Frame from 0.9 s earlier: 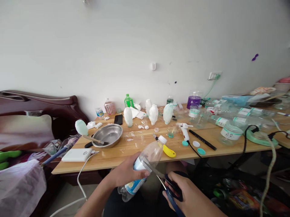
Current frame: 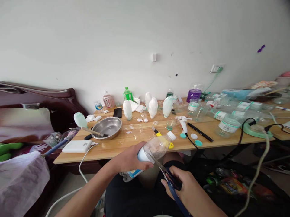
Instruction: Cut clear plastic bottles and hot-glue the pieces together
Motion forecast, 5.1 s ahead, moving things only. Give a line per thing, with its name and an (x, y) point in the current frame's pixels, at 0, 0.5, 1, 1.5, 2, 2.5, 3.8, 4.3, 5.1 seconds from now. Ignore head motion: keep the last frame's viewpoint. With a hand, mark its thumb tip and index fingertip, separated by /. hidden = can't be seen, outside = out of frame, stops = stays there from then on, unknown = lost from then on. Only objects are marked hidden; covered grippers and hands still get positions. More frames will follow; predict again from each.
blue-handled scissors: (164, 171) (166, 173) (165, 175) (164, 175) (167, 179) (167, 180) (166, 178) (169, 185) (164, 177)
clear bottle with blue lemon label: (145, 157) (145, 156) (146, 157) (144, 161) (145, 161) (148, 161) (149, 157) (145, 164) (147, 158)
left hand: (151, 168)/(151, 150) (151, 166)/(149, 147) (151, 169)/(151, 148) (149, 157)/(152, 147) (154, 167)/(156, 148) (152, 170)/(151, 146) (150, 163)/(150, 142) (152, 175)/(150, 151) (149, 163)/(145, 145)
right hand: (163, 183)/(172, 187) (166, 183)/(175, 187) (166, 185)/(173, 188) (165, 184)/(175, 188) (167, 187)/(174, 190) (166, 190)/(171, 192) (164, 190)/(169, 191) (167, 194)/(173, 196) (161, 190)/(168, 187)

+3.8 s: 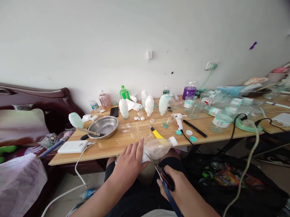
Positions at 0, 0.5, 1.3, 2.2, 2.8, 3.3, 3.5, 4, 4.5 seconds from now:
blue-handled scissors: (161, 173) (164, 180) (159, 173) (167, 175) (167, 178) (166, 174) (165, 174) (164, 172) (163, 171)
clear bottle with blue lemon label: (145, 154) (141, 161) (143, 155) (140, 165) (143, 164) (142, 162) (141, 162) stops
left hand: (146, 159)/(145, 139) (147, 171)/(146, 148) (144, 160)/(141, 143) (148, 178)/(146, 149) (149, 179)/(149, 146) (149, 174)/(149, 146) (149, 173)/(148, 146) (149, 171)/(148, 145) (148, 170)/(148, 144)
right hand: (159, 184)/(164, 186) (162, 188)/(168, 190) (157, 185)/(163, 182) (169, 189)/(172, 186) (168, 190)/(171, 185) (168, 185)/(171, 184) (166, 183)/(172, 184) (165, 181)/(171, 183) (164, 179)/(171, 182)

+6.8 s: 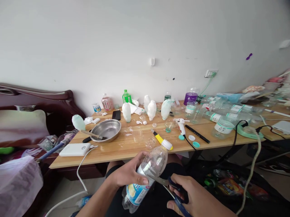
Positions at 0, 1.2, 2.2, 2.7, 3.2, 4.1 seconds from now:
blue-handled scissors: (169, 185) (172, 169) (171, 172) (171, 176) (172, 180) hidden
clear bottle with blue lemon label: (141, 184) (148, 166) (147, 164) (150, 168) (154, 173) (149, 175)
left hand: (148, 186)/(154, 158) (159, 171)/(156, 142) (157, 172)/(157, 144) (160, 186)/(159, 150) (163, 184)/(164, 153) (148, 165)/(159, 154)
right hand: (170, 204)/(178, 196) (172, 181)/(180, 179) (174, 184)/(178, 184) unknown

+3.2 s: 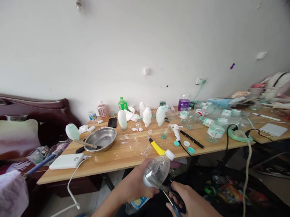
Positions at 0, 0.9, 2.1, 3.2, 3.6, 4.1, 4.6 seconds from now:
blue-handled scissors: (167, 191) hidden (172, 213) (178, 213) (171, 181) (166, 173) (172, 181)
clear bottle with blue lemon label: (149, 184) (142, 187) (147, 211) (155, 210) (145, 190) (145, 180) (149, 186)
left hand: (158, 196)/(159, 162) (142, 176)/(153, 163) (144, 183)/(153, 180) outside/(164, 202) (142, 171)/(157, 166) (144, 158)/(151, 161) (143, 164)/(151, 159)

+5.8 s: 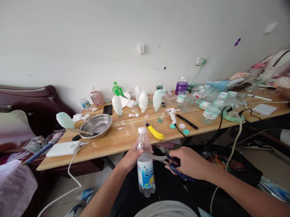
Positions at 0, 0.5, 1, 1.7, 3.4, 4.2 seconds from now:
blue-handled scissors: (167, 160) (166, 162) (169, 162) (172, 167) (161, 127) (167, 128)
clear bottle with blue lemon label: (145, 168) (145, 169) (147, 171) (149, 174) (129, 163) (169, 169)
left hand: (144, 151)/(149, 146) (145, 157)/(151, 144) (142, 152)/(150, 141) (152, 161)/(157, 147) (112, 144)/(124, 135) (147, 164)/(136, 147)
right hand: (169, 167)/(178, 167) (168, 179)/(173, 166) (172, 174)/(181, 169) (175, 181)/(183, 173) (165, 131)/(167, 130) (171, 188)/(165, 165)

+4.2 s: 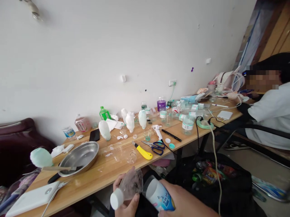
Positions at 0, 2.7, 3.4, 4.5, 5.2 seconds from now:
clear bottle with blue lemon label: (159, 196) (172, 124) (173, 126) (170, 124) hidden
clear bottle top with white cap: (128, 187) hidden (99, 178) (99, 172) hidden
right hand: outside/(155, 192) (167, 121)/(168, 118) (167, 122)/(168, 120) (139, 103)/(140, 102) (106, 119)/(107, 120)

